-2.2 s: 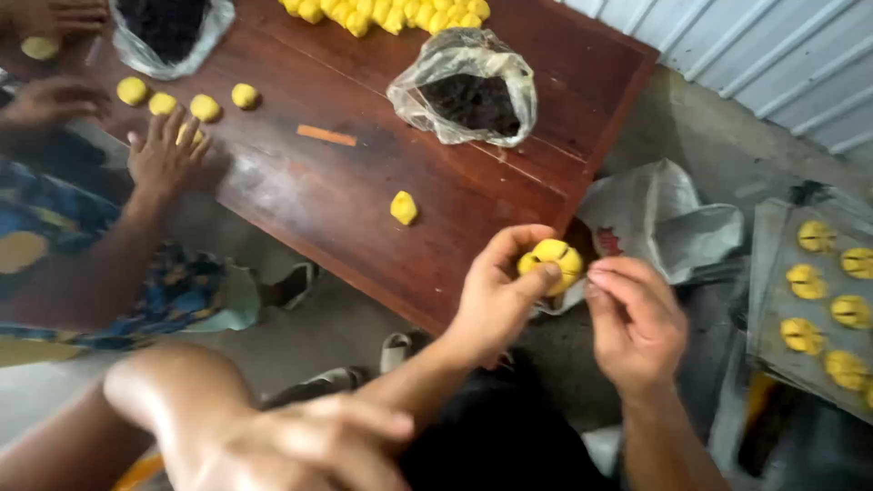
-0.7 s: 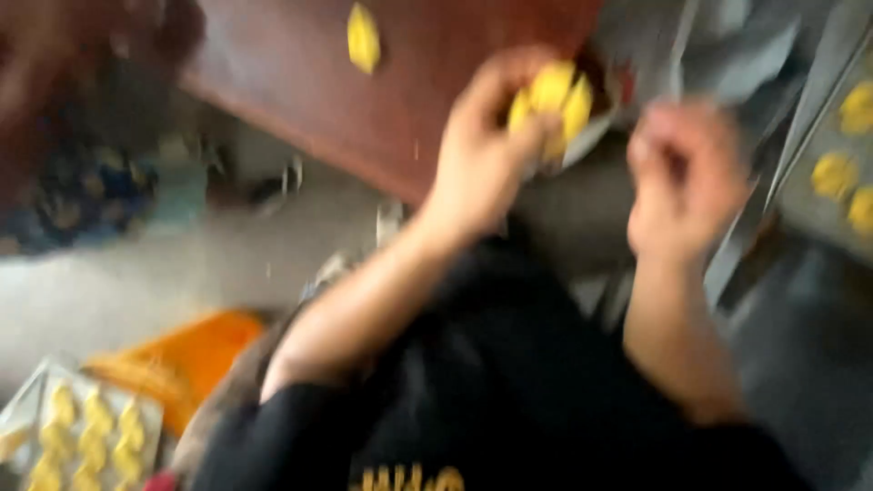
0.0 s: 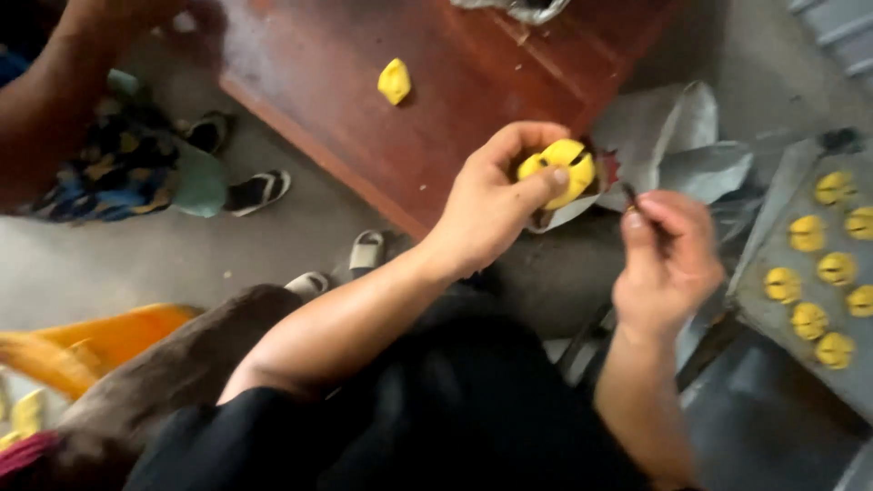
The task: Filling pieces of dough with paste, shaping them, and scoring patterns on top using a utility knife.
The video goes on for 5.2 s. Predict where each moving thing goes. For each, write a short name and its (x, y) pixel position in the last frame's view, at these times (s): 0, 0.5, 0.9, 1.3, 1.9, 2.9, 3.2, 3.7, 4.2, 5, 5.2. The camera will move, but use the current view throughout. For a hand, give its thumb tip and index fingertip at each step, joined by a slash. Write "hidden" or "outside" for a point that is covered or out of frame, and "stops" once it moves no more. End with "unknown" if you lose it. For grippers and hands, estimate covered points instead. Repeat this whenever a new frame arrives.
yellow scored dough bun: (559, 172) (544, 169) (534, 164) (536, 172) (530, 166) (524, 169) (521, 168) (520, 169) (523, 170) (614, 183) (632, 194)
yellow utility knife: (638, 210) (620, 202) (616, 199) (611, 207) hidden (606, 204) (588, 201) (558, 178) (607, 199) (675, 229) (701, 229)
left hand: (564, 178)/(559, 139) (549, 170)/(547, 134) (548, 164)/(544, 128) (549, 173)/(547, 138) (540, 174)/(536, 137) (531, 177)/(527, 146) (531, 169)/(525, 135) (531, 171)/(526, 139) (530, 175)/(528, 143) (611, 187)/(607, 151) (637, 207)/(626, 159)
right hand: (629, 204)/(641, 204) (618, 205)/(628, 204) (611, 204)/(621, 201) (610, 212)/(619, 205) (606, 210)/(616, 204) (601, 216)/(610, 207) (586, 205)/(596, 201) (559, 192)/(567, 191) (549, 179)/(551, 177) (656, 235)/(666, 231) (673, 233)/(686, 230)

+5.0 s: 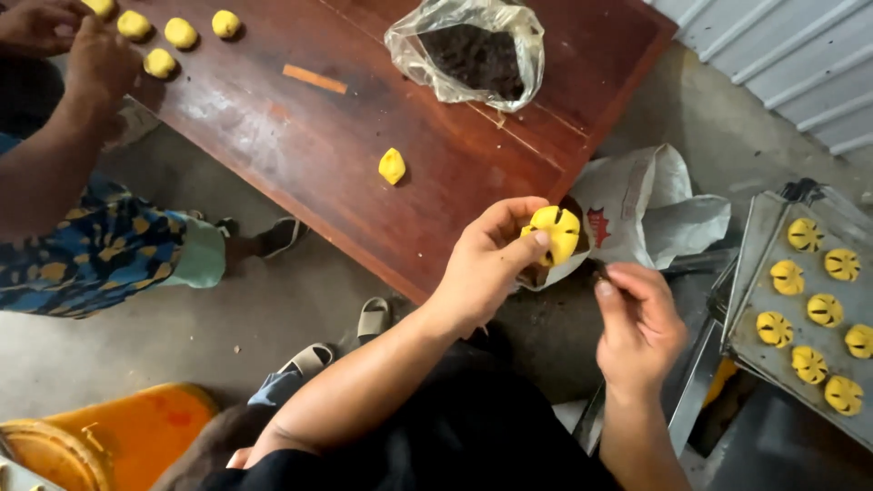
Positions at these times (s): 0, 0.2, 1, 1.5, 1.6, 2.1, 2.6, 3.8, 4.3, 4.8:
yellow scored dough bun: (552, 235) (576, 246) (395, 196) (413, 207) (424, 205) (564, 235) (590, 243) hidden (611, 240) (618, 253)
yellow utility knife: (602, 276) (621, 275) (506, 270) (474, 228) stops
left hand: (548, 239)/(546, 206) (573, 257)/(563, 213) (396, 200)/(411, 181) (415, 208)/(427, 192) (424, 206)/(438, 192) (543, 230)/(551, 212) (554, 244)/(556, 227) unknown
right hand: (599, 282)/(607, 278) (612, 280)/(623, 277) (506, 241)/(509, 225) (487, 210)/(492, 194) (510, 227)/(505, 212) (628, 269)/(613, 250) (614, 246)/(595, 223) (619, 259)/(609, 244) (673, 238)/(653, 225) (662, 245)/(642, 229)

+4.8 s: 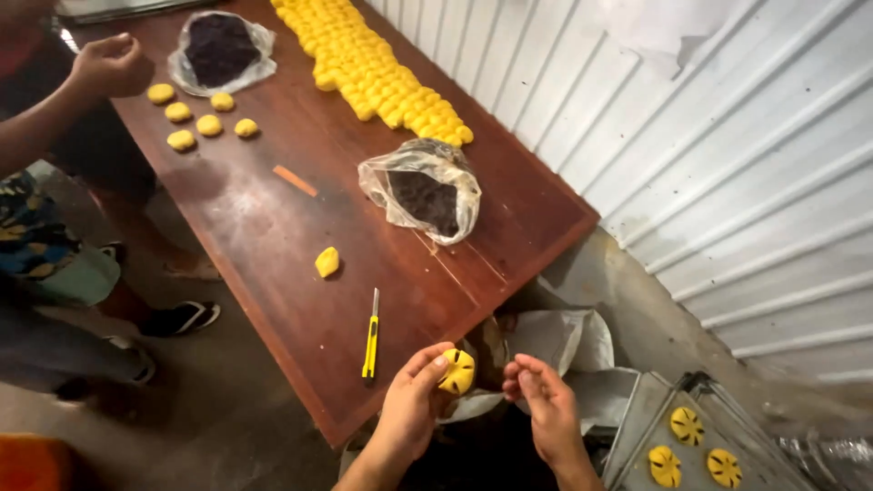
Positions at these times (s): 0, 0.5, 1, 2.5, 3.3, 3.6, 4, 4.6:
yellow scored dough bun: (456, 371) (455, 381) (445, 395) (759, 425) (743, 454) (743, 454) (743, 454) hidden
yellow dough piece: (326, 262) (326, 262) (326, 262) (326, 262) (326, 262) (326, 262) (326, 262) (343, 278)
left hand: (440, 363)/(453, 350) (442, 375)/(452, 360) (434, 387)/(442, 370) (392, 455)/(398, 440) (327, 480)/(318, 468) (342, 477)/(330, 483) (327, 260)/(331, 250) (351, 281)/(345, 286)
right hand: (526, 378)/(516, 362) (518, 383)/(508, 365) (515, 382)/(506, 365) (768, 431)/(779, 428) (779, 435)/(782, 428) (675, 387)/(680, 378) (455, 415)/(457, 398) (420, 282)/(428, 275)

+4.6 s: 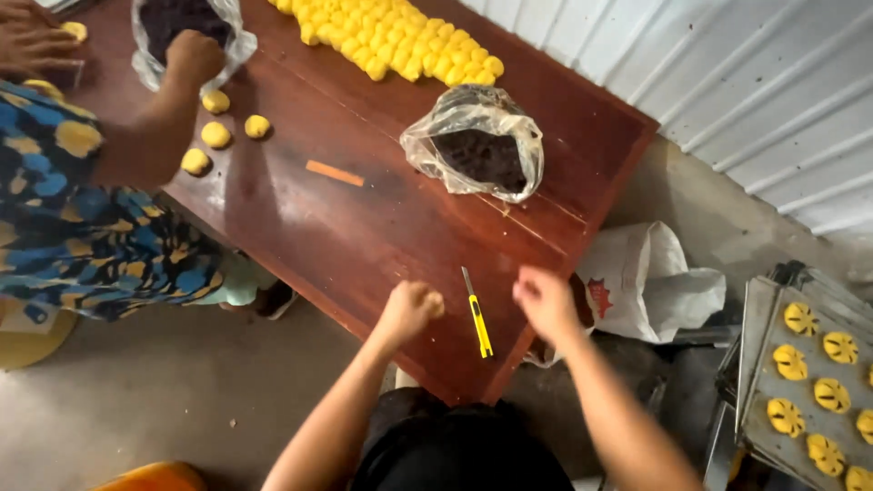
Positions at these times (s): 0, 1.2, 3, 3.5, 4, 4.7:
yellow dough piece: (432, 304) (430, 340) (425, 382) (429, 387) (433, 377) (496, 329)
left hand: (442, 307)/(435, 311) (427, 347)/(434, 333) (424, 396)/(426, 379) (428, 400)/(430, 382) (431, 389)/(434, 371) (499, 328)/(499, 315)
right hand: (514, 293)/(520, 283) (513, 191)/(530, 169) unknown

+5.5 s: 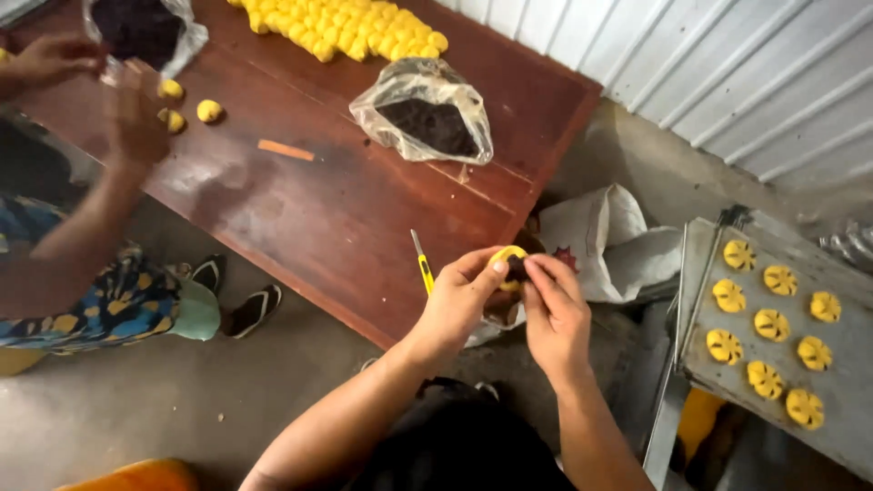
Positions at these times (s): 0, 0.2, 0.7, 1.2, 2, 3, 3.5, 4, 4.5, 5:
yellow utility knife: (424, 269) (424, 269) (424, 269) (424, 269) (424, 269) (424, 269) (424, 269) (423, 251) (494, 316) (507, 312)
yellow dough piece: (509, 265) (503, 269) (512, 279) (500, 306) (431, 352) (419, 324) (420, 322) (411, 312) (407, 316) (413, 332)
lump of dark paste: (517, 267) (514, 273) (517, 280) (496, 306) (434, 352) hidden hidden hidden hidden hidden
left hand: (509, 265)/(509, 250) (521, 283)/(509, 253) (511, 283)/(512, 258) (490, 311)/(500, 286) (416, 366)/(423, 346) (419, 345)/(419, 332) (417, 330)/(414, 330) (412, 326)/(410, 311) (429, 358)/(419, 317) (406, 332)/(405, 309)
right hand: (522, 284)/(525, 262) (528, 291)/(529, 265) (557, 312)/(577, 270) (493, 318)/(508, 305) (441, 371)/(439, 340) (424, 340)/(422, 331) (425, 328)/(424, 316) (447, 280)/(449, 266) (503, 344)/(508, 335) (517, 322)/(516, 313)

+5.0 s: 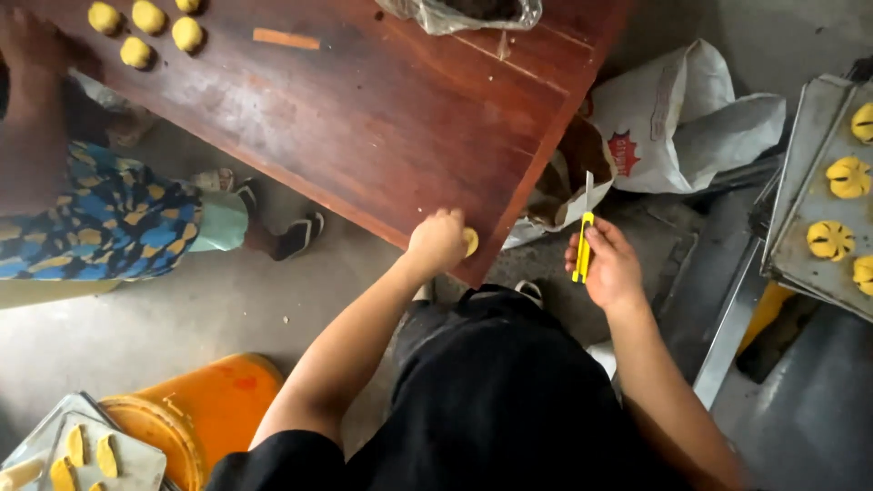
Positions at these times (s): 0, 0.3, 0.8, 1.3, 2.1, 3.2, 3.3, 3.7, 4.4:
yellow utility knife: (584, 237) (577, 260) (567, 261) (546, 272) (554, 289) (581, 301) hidden hidden hidden
yellow dough piece: (467, 241) (469, 229) (495, 246) (512, 262) (522, 275) (546, 284) (541, 279) (543, 286) (543, 276)
left hand: (459, 242)/(458, 218) (471, 235)/(464, 224) (499, 251)/(493, 209) (519, 267)/(519, 218) (527, 280)/(520, 249) (557, 292)/(551, 262) (546, 282)/(540, 258) stops
right hand: (587, 230)/(587, 219) (581, 251)/(585, 233) (567, 245)/(574, 235) (554, 272)/(551, 264) (568, 282)/(562, 280) (588, 288)/(589, 286) (597, 292)/(598, 290) (588, 289)/(584, 288) (592, 291)/(588, 290)

